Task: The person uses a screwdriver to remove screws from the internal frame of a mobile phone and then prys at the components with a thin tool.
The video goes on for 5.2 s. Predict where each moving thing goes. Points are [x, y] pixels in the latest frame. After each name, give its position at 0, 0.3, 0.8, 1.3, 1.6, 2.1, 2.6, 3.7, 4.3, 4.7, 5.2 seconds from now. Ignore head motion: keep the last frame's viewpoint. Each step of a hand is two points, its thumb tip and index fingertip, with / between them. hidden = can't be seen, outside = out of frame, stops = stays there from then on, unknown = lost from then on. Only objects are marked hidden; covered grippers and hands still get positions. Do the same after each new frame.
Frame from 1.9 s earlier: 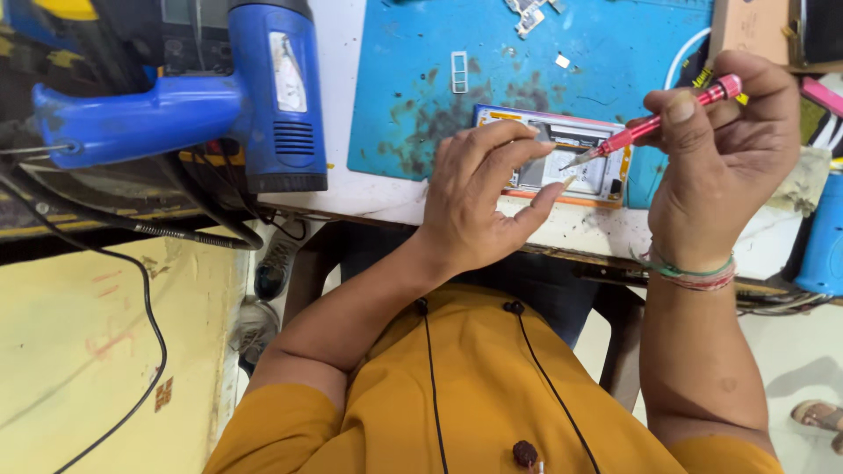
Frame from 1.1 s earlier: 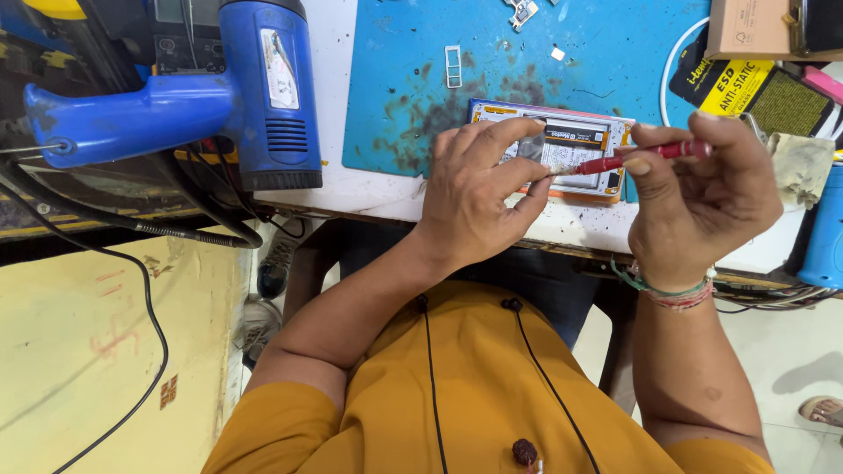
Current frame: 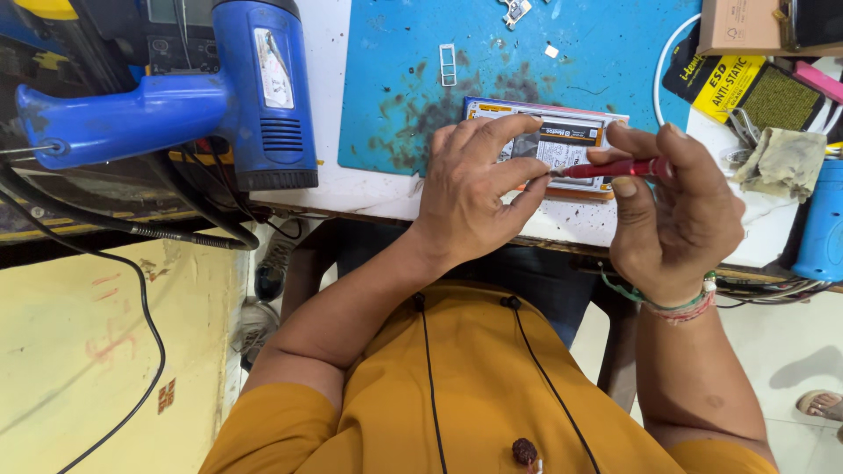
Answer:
red precision screwdriver: [616, 169] [695, 166] [670, 177] [664, 184] [656, 186] [654, 190] [656, 187] [665, 112] [633, 151] [672, 149] [642, 184]
left hand: [543, 185]/[543, 173] [564, 207]/[554, 174] [560, 200]/[552, 177] [562, 195]/[552, 175] [561, 193]/[551, 173] [562, 196]/[554, 176] [561, 196]/[553, 176] [553, 181]/[536, 170] [551, 177]/[549, 166] [560, 182]/[554, 169] [567, 200]/[554, 187]
right hand: [625, 177]/[667, 127] [711, 165]/[755, 144] [675, 182]/[703, 161] [661, 204]/[684, 193] [652, 189]/[705, 209] [660, 193]/[716, 216] [644, 204]/[656, 189] [694, 108]/[724, 87] [667, 143]/[686, 123] [708, 141]/[739, 112] [581, 195]/[610, 133]

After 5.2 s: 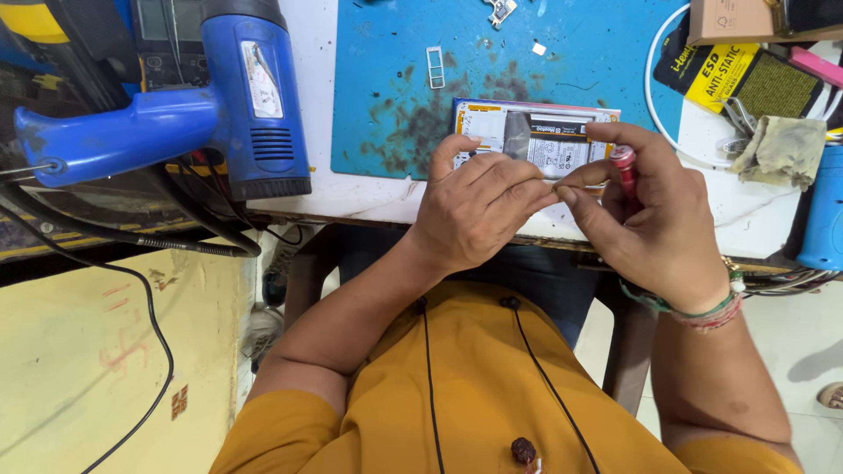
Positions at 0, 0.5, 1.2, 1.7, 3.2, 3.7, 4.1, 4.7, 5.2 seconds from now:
red precision screwdriver: [628, 182] [606, 175] [724, 135] [706, 184] [676, 129] [682, 133] [672, 125] [669, 129] [648, 136]
left hand: [555, 200]/[541, 187] [552, 205]/[541, 198] [558, 215]/[546, 206] [554, 217]/[548, 205] [559, 209]/[547, 182] [555, 206]/[547, 181] [566, 251]/[552, 163] [553, 235]/[557, 179] [544, 236]/[556, 183]
right hand: [569, 194]/[594, 132] [575, 206]/[578, 139] [697, 129]/[691, 126] [712, 183]/[785, 153] [683, 127]/[729, 96] [642, 133]/[689, 100] [641, 138]/[679, 139] [654, 141]/[686, 134] [647, 130]/[693, 135]

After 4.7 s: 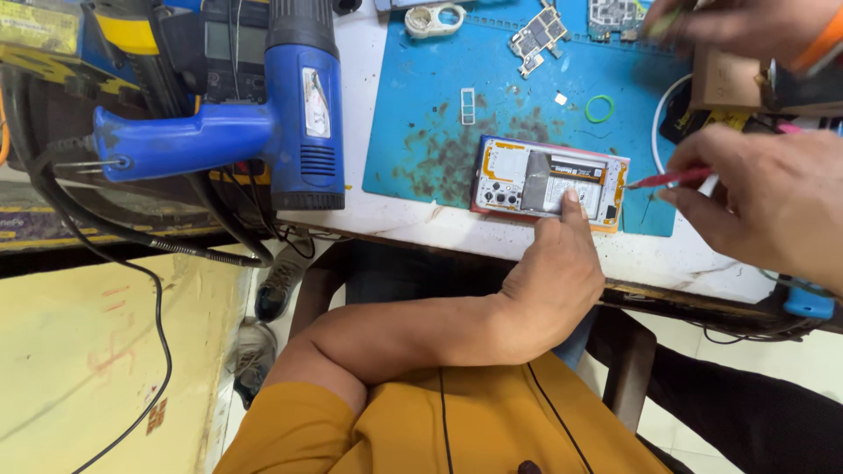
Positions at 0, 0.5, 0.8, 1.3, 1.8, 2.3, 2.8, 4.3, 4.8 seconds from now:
red precision screwdriver: [680, 178] [661, 182] [672, 176] [723, 170] [566, 161] [557, 163] [554, 171] [676, 195] [688, 204]
left hand: [568, 264]/[575, 213] [560, 264]/[573, 217] [561, 263]/[575, 216] [560, 267]/[577, 216] [560, 284]/[568, 225] [549, 285]/[547, 264] [559, 293]/[552, 260] [556, 276]/[580, 213] [552, 272]/[577, 212]
right hand: [666, 187]/[694, 183] [660, 177]/[700, 185] [658, 186]/[692, 187] [692, 154]/[721, 153] [538, 157]/[540, 143] [534, 154]/[536, 145] [532, 161]/[533, 149] [653, 173]/[655, 169] [660, 183]/[668, 181]

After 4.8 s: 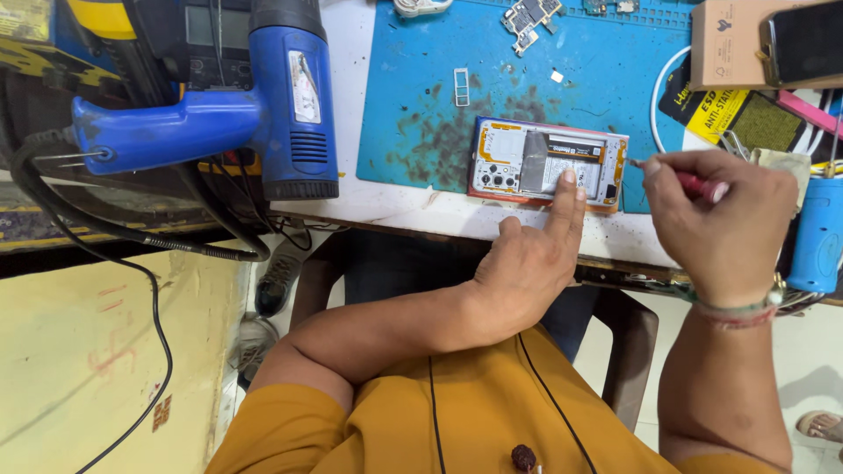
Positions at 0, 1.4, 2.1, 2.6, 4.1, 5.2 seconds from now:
red precision screwdriver: [685, 180] [548, 152] [550, 186] [557, 179] [557, 171] [643, 141]
left hand: [547, 254]/[572, 192] [556, 279]/[547, 252] [558, 283]/[551, 254] [549, 271]/[551, 254] [551, 270]/[552, 262] [520, 199]/[519, 93]
right hand: [657, 159]/[665, 157] [516, 139]/[522, 127] [517, 182]/[517, 172] [520, 169]/[519, 166] [526, 162]/[526, 152] [686, 166]/[702, 145]

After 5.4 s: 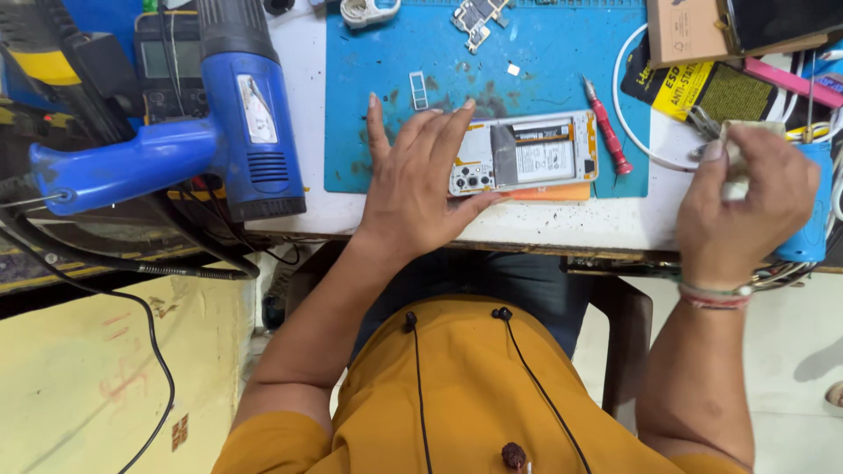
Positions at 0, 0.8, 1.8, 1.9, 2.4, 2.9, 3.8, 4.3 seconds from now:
thin metal tweezers: [706, 124] [515, 169] [478, 169] [477, 166] [476, 163] [476, 166] [477, 175] [477, 180]
left hand: [499, 199]/[464, 102] [480, 206]/[443, 102] [477, 206]/[444, 106] [478, 206]/[445, 107] [477, 203]/[446, 109] [477, 205]/[446, 111] stops
right hand: [722, 166]/[729, 139] [523, 174]/[519, 167] [480, 171]/[479, 166] [481, 170]/[480, 166] [480, 167]/[479, 160] [478, 172]/[478, 165] [487, 189]/[476, 173] [481, 182]/[475, 172]

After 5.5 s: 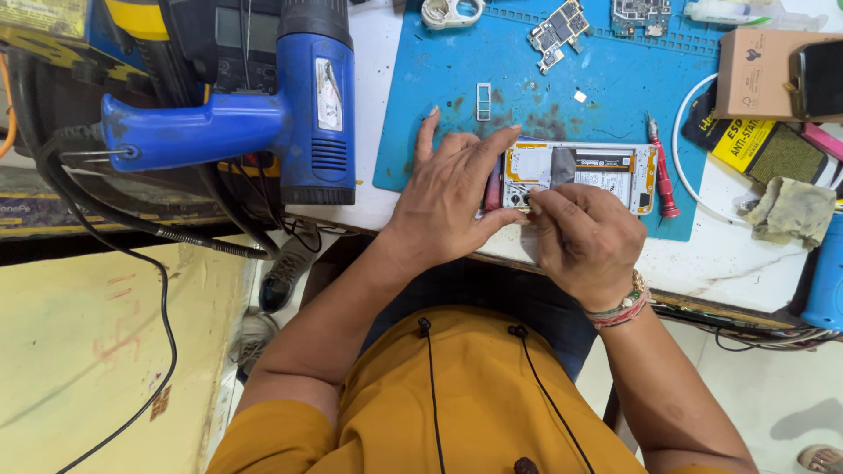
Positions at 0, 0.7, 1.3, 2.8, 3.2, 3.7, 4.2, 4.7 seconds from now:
opened white mobile phone: [578, 176] [578, 176] [578, 176] [572, 159] stops
thin metal tweezers: [529, 196] [540, 187] [607, 207] [657, 230] [664, 237] [658, 204] [650, 191] [658, 184]
left hand: [524, 221]/[511, 124] [526, 226]/[515, 122] [491, 170]/[471, 182] [540, 242]/[553, 178] [549, 229]/[583, 129] [561, 176]/[579, 84] stops
right hand: [535, 202]/[536, 190] [547, 191]/[552, 186] [611, 217]/[617, 206] [631, 217]/[635, 211] [630, 221]/[643, 202] [615, 195]/[618, 194] [607, 180]/[615, 181] [611, 175]/[616, 178]

